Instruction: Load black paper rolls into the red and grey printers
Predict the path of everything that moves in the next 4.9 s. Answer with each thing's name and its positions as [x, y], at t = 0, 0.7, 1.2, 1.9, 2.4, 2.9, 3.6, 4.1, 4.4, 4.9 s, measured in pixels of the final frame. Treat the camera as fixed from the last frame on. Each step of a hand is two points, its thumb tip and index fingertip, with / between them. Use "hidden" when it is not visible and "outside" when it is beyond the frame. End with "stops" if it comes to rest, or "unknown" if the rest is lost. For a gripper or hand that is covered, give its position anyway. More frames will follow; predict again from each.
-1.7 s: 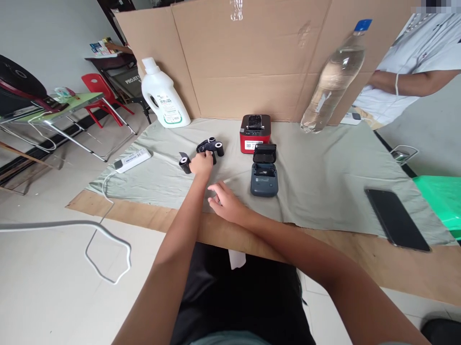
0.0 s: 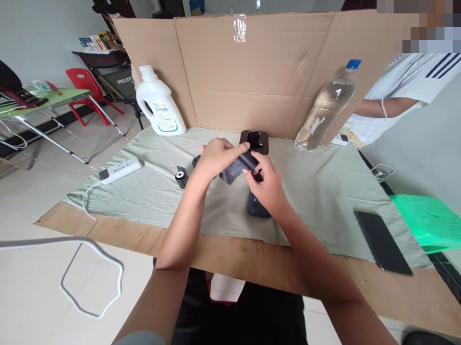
black paper roll: [247, 161] [268, 179] [263, 184] [262, 187] [262, 189] hidden hidden hidden hidden hidden
small grey printer: [258, 204] [258, 204] [258, 204] [258, 204] [258, 204] [262, 203] [260, 202] [278, 176] [284, 162] [291, 164]
left hand: [249, 143]/[233, 159] [253, 190]/[269, 175] [258, 192]/[259, 176] [258, 195]/[261, 182] [258, 195]/[260, 182] [253, 185]/[256, 185] [257, 206]/[257, 194] [260, 206]/[255, 178] [260, 204]/[257, 180] [249, 154]/[246, 143]
right hand: [247, 171]/[248, 154] [270, 181]/[275, 174] [266, 186]/[266, 178] [264, 188]/[261, 178] [264, 184]/[273, 173] [269, 189]/[270, 184] [263, 189]/[267, 182] [269, 176]/[289, 163] [277, 160]/[290, 153] [252, 161]/[262, 145]

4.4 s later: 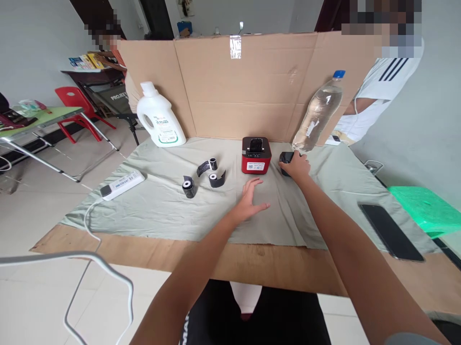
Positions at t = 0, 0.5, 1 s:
red printer with black top: [256, 155] [256, 154] [267, 190]
left hand: [270, 206]/[264, 182] [253, 159]/[249, 148] [257, 208]/[249, 187]
right hand: [279, 163]/[290, 155] [256, 165]/[264, 150] [272, 208]/[283, 181]

